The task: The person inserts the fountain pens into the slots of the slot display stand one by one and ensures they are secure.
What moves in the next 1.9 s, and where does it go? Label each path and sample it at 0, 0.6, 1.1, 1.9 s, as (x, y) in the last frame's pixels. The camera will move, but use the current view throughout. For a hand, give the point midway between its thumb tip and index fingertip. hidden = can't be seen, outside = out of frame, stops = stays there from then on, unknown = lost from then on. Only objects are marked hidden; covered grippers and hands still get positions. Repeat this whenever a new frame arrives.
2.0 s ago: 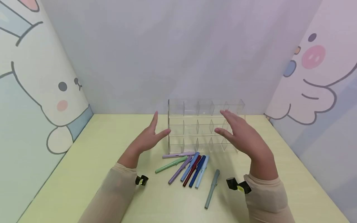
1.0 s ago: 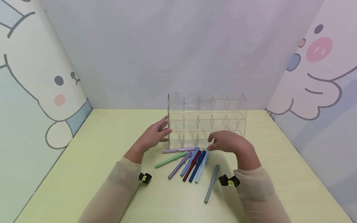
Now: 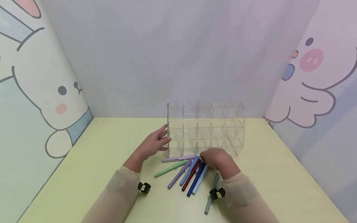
light blue fountain pen: (200, 178) (200, 173) (202, 150) (222, 112)
right hand: (209, 165) (210, 164) (211, 139) (239, 108)

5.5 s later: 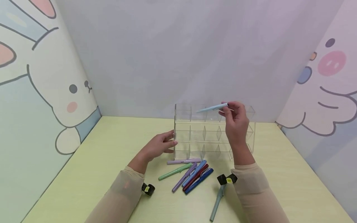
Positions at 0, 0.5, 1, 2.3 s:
right hand: (228, 105) (225, 105) (222, 106) (236, 103)

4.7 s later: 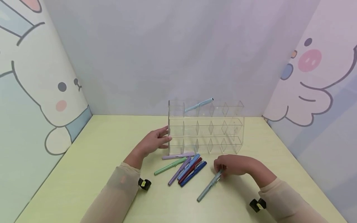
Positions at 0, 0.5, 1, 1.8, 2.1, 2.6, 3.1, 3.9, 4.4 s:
gray-green fountain pen: (210, 186) (208, 174) (207, 168) (212, 149) (212, 142) (214, 129) (221, 119) (233, 103) (233, 101)
right hand: (221, 178) (217, 166) (214, 160) (218, 141) (220, 134) (223, 120) (234, 109) (251, 98) (251, 97)

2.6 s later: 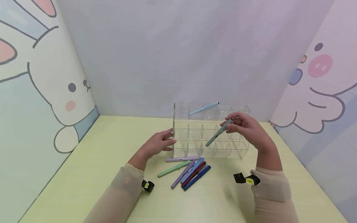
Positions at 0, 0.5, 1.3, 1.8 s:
gray-green fountain pen: (219, 133) (226, 123) (239, 106) (239, 105)
right hand: (228, 124) (240, 113) (258, 102) (257, 101)

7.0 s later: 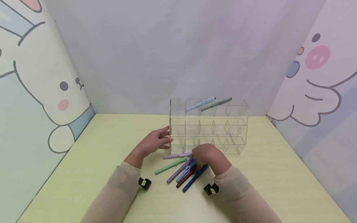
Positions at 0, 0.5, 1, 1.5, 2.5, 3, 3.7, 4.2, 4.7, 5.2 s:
dark red fountain pen: (187, 176) (187, 176) (188, 177) (186, 174) (198, 159) (202, 150) (216, 126) (239, 110) (250, 103) (248, 103)
right hand: (198, 168) (201, 166) (201, 168) (201, 168) (206, 152) (205, 142) (227, 117) (258, 101) (274, 97) (269, 97)

